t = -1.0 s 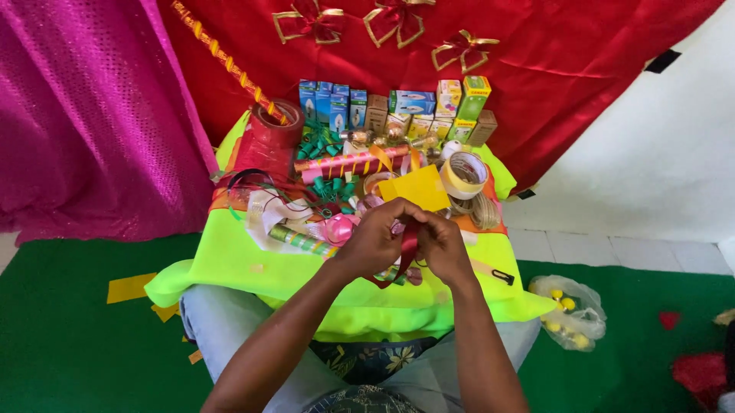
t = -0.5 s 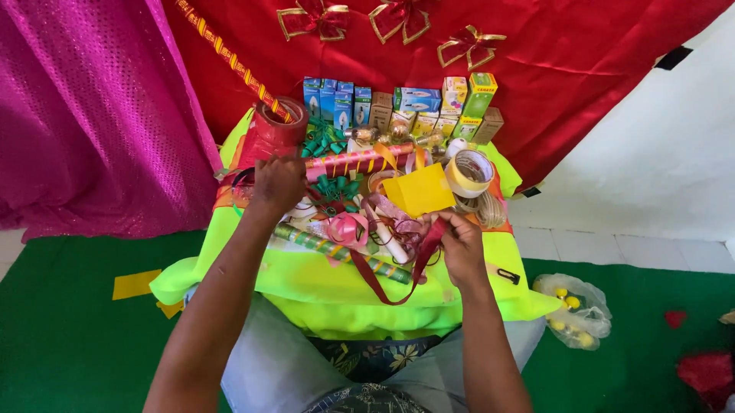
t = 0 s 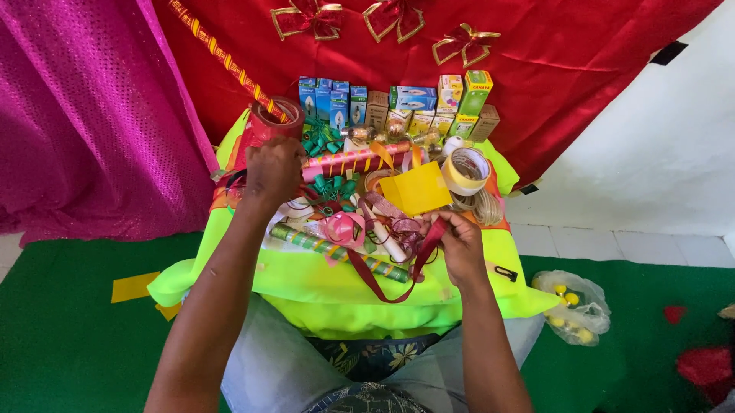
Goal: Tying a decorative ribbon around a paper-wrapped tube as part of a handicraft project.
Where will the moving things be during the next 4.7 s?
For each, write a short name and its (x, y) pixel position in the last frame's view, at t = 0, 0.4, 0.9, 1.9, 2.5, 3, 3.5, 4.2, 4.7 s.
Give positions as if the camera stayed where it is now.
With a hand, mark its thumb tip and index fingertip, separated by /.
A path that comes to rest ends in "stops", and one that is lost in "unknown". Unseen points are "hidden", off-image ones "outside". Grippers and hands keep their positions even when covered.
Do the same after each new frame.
dark red ribbon strip: (411, 279) (414, 279) (415, 279) (413, 279) (415, 270) (413, 265) (381, 268) (361, 266) (359, 264)
long dark red ribbon: (238, 178) (242, 174) (324, 150) (292, 168) (339, 177) (376, 183) stops
yellow utility knife with black end: (496, 270) (496, 270) (496, 270) (496, 270) (496, 270) (496, 270) (496, 270) (477, 263) (498, 262)
left hand: (298, 160)/(302, 158) (294, 183)/(297, 186) (313, 127)/(315, 122) (364, 162)/(377, 153) (379, 193)/(385, 169) (428, 232)/(415, 208) (406, 219)/(406, 214) (372, 199)/(380, 204) (361, 200)/(368, 208)
right hand: (434, 216)/(424, 216) (433, 217)/(426, 215) (433, 220)/(424, 220) (429, 220)/(421, 220) (432, 208)/(423, 207) (434, 215)/(425, 198) (457, 238)/(462, 211) (460, 258)/(461, 248) (490, 265)/(495, 257)

